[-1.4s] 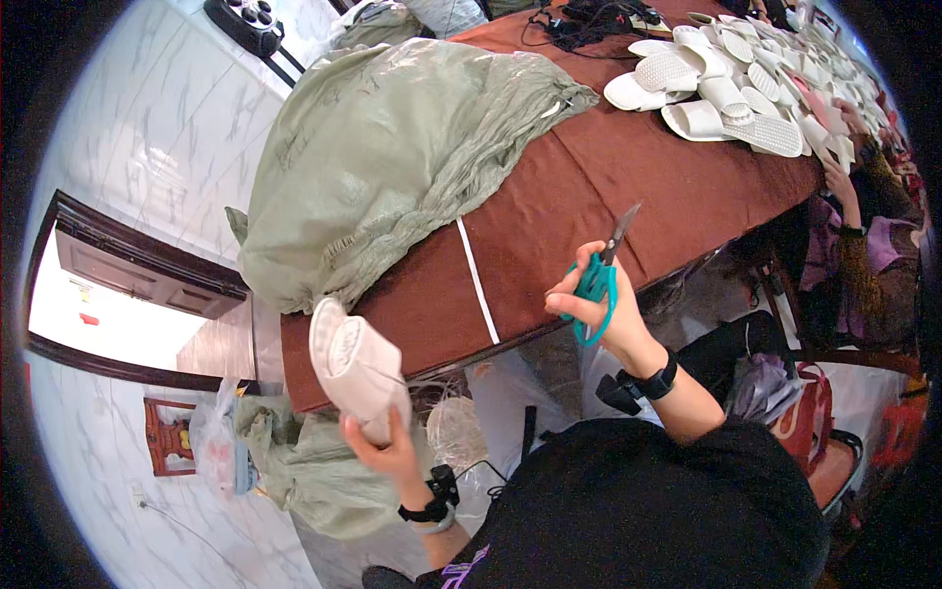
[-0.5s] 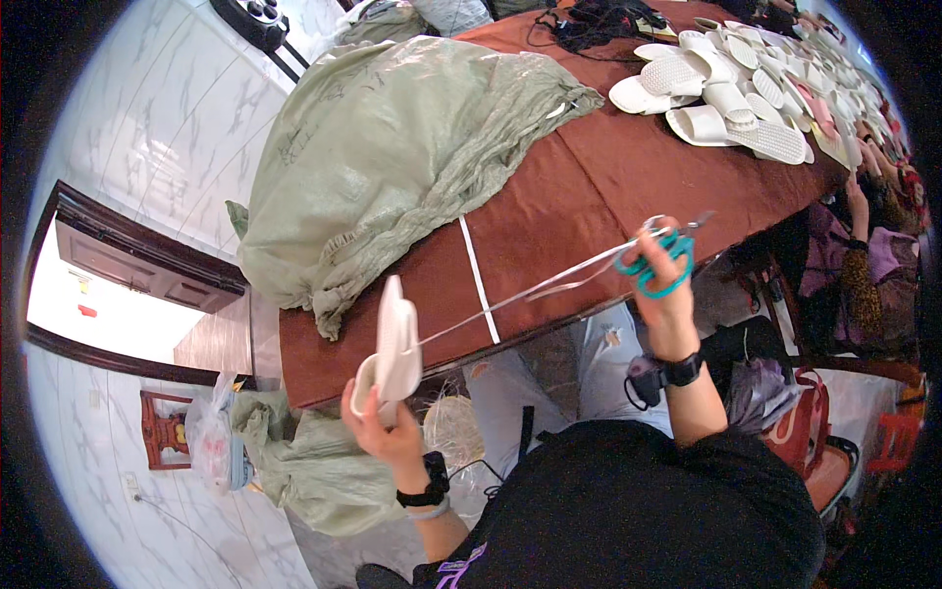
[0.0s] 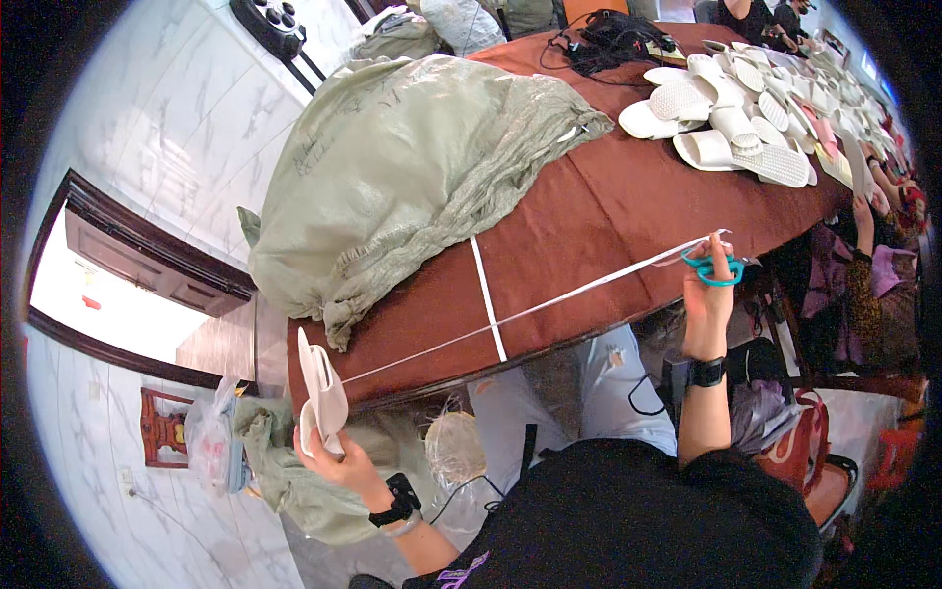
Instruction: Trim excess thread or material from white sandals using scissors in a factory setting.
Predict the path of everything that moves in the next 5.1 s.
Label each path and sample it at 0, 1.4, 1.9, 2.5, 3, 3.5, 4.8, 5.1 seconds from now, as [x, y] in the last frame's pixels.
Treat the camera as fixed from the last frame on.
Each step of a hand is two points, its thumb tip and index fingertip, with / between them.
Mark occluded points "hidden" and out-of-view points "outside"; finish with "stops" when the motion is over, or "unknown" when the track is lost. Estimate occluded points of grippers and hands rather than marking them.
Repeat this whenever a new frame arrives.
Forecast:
teal-handled scissors: [715, 268] [568, 355] [608, 351] [702, 202] [622, 264] [627, 260] [629, 266] [632, 266]
nested pair of white sandals: [319, 398] [472, 357] [494, 284] [688, 101] stops
large green woven sack: [405, 177] [405, 177] [405, 177] [405, 177] [405, 177] [405, 177] [399, 146] [407, 141]
left hand: [335, 430]/[311, 427] [476, 406]/[466, 368] [488, 388]/[451, 351] [387, 452]/[374, 443] [357, 488]/[345, 485] [385, 468]/[367, 461] [317, 176]/[311, 166] [370, 135]/[377, 121]
right hand: [717, 240]/[725, 248] [534, 376]/[541, 351] [572, 358]/[577, 331] [685, 176]/[672, 178] [615, 264]/[625, 239] [621, 261]/[629, 238] [611, 271]/[624, 246] [609, 269]/[623, 244]

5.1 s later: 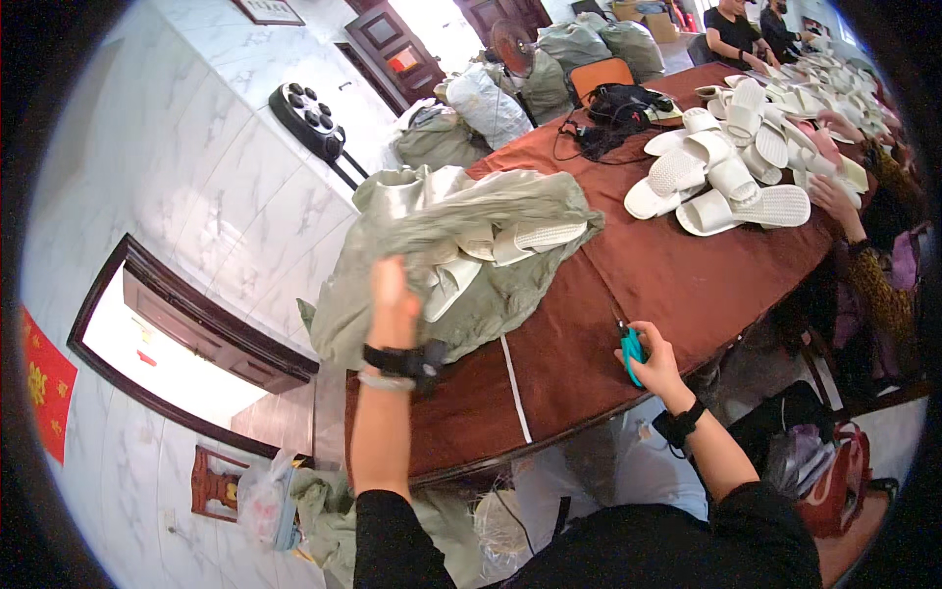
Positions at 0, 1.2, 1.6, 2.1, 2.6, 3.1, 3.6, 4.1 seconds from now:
teal-handled scissors: [630, 350] [647, 306] [650, 302] [682, 264] [647, 263] stops
large green woven sack: [434, 250] [441, 298] [449, 297] [470, 322] [444, 280] [447, 297] [361, 205] [379, 179]
heap of white sandals: [478, 258] hidden hidden hidden hidden hidden [377, 272] hidden
left hand: [396, 258]/[401, 245] [375, 363]/[359, 343] [421, 394]/[414, 381] [305, 343]/[291, 350] [329, 251]/[339, 251] [256, 355]/[270, 340] [172, 196]/[176, 181] [222, 28]/[234, 23]
right hand: [615, 354]/[627, 328] [655, 314]/[654, 287] [672, 306]/[662, 283] [682, 265]/[677, 250] [509, 180]/[501, 168] [416, 219]/[409, 226] outside [195, 16]/[192, 26]

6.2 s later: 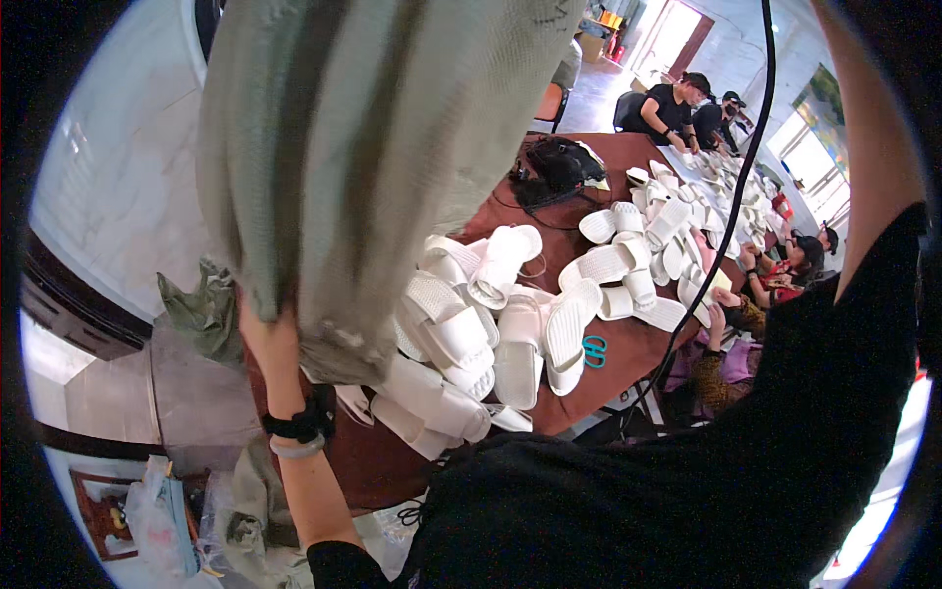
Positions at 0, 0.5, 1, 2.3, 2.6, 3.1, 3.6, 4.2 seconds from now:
large green woven sack: [368, 147] [494, 160] [470, 145] outside [282, 552] stops
left hand: [282, 290]/[264, 276] [280, 240]/[234, 219] [530, 173]/[397, 90] outside [342, 557]/[340, 556] [398, 509]/[370, 499] [439, 425]/[417, 425] [432, 445]/[420, 429]

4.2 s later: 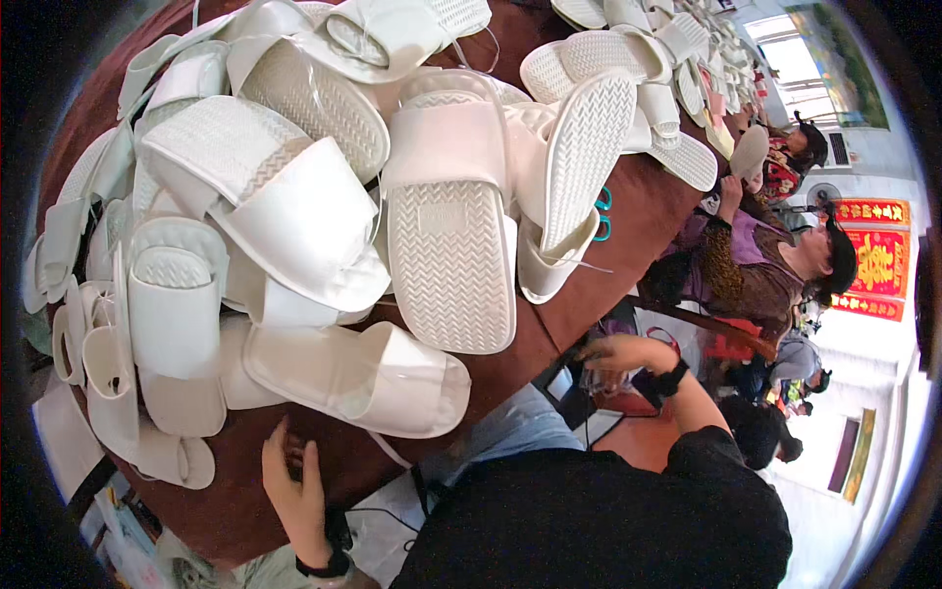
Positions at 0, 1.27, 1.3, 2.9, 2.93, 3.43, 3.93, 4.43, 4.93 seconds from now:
teal-handled scissors: [602, 215] [602, 215] [602, 215] [534, 475] [527, 480] [501, 487] [475, 495] [478, 500] [478, 502]
white slide sandal: [265, 203] [466, 481] [461, 483] [322, 495] [322, 495] [345, 487] [325, 476] stops
white slide sandal: hidden [520, 475] [514, 475] [371, 516] [371, 516] hidden hidden hidden hidden
thin white plastic string: hidden hidden hidden [313, 505] [313, 505] [289, 503] stops
left hand: [309, 447]/[281, 420] [501, 555]/[441, 547] [493, 554]/[437, 546] [342, 536]/[300, 557] [331, 528]/[285, 538] [313, 501]/[275, 480] [283, 502]/[268, 484] [288, 497]/[270, 487] [287, 494]/[273, 488]
right hand: [588, 364]/[584, 361] [540, 488]/[537, 455] [536, 488]/[532, 456] [542, 484]/[498, 459] [535, 486]/[492, 464] [501, 492]/[469, 480] [484, 505]/[445, 495] [482, 482]/[446, 506] [482, 468]/[445, 505]

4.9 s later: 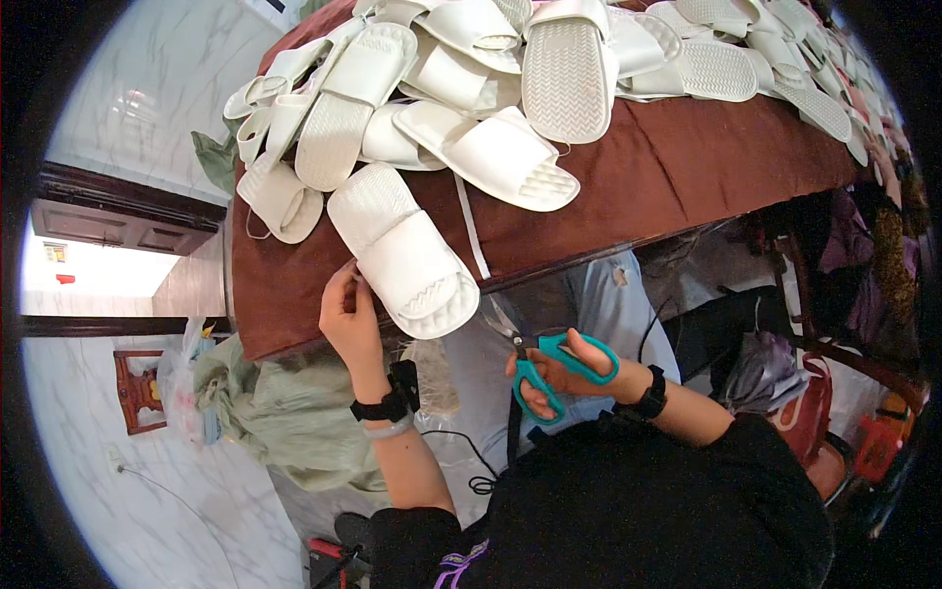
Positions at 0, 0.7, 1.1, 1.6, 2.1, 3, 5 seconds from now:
teal-handled scissors: [545, 362] [545, 349] [480, 350] [444, 303] [400, 350] [510, 348] [638, 175]
white slide sandal: [402, 250] [413, 266] [388, 266] [339, 315] [386, 362] [447, 343] [547, 156]
white slide sandal: hidden hidden hidden [323, 339] hidden hidden [438, 345]
thin white plastic string: [358, 272] [344, 303] [331, 321] [294, 456] hidden hidden hidden
left hand: [362, 277]/[354, 264] [329, 316]/[328, 312] [316, 339]/[315, 332] [279, 492]/[265, 484] [361, 331]/[386, 312] [441, 345]/[449, 354] [429, 357]/[420, 349]
right hand: [570, 322]/[507, 376] [562, 348]/[521, 348] [473, 388]/[465, 330] [435, 320]/[439, 284] [412, 353]/[407, 310] [507, 355]/[506, 325] [610, 211]/[606, 181]

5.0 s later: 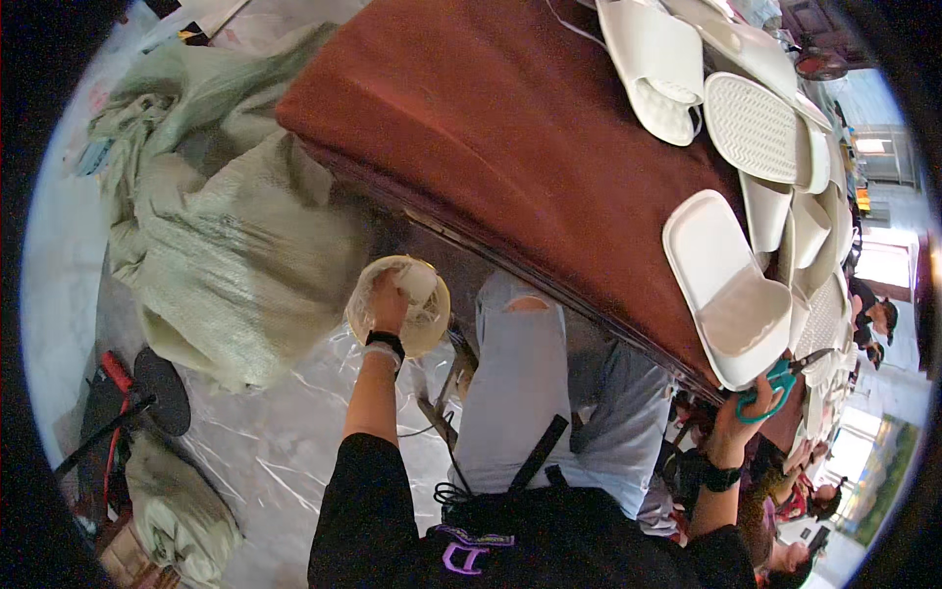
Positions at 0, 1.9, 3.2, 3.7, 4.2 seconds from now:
teal-handled scissors: [773, 386] [766, 371] [759, 370] [748, 435] [740, 502]
white slide sandal: [727, 292] [700, 272] [692, 279] [735, 359] [713, 465]
white slide sandal: [417, 283] [370, 350] [326, 361] [590, 389] [778, 349]
left hand: [393, 285]/[389, 268] [356, 354]/[356, 339] [264, 412]/[257, 391] [554, 510]/[583, 444] [745, 442]/[749, 350]
right hand: [740, 382]/[764, 373] [735, 369]/[766, 348] [744, 363]/[767, 331] [738, 434]/[750, 408] [730, 486]/[751, 487]

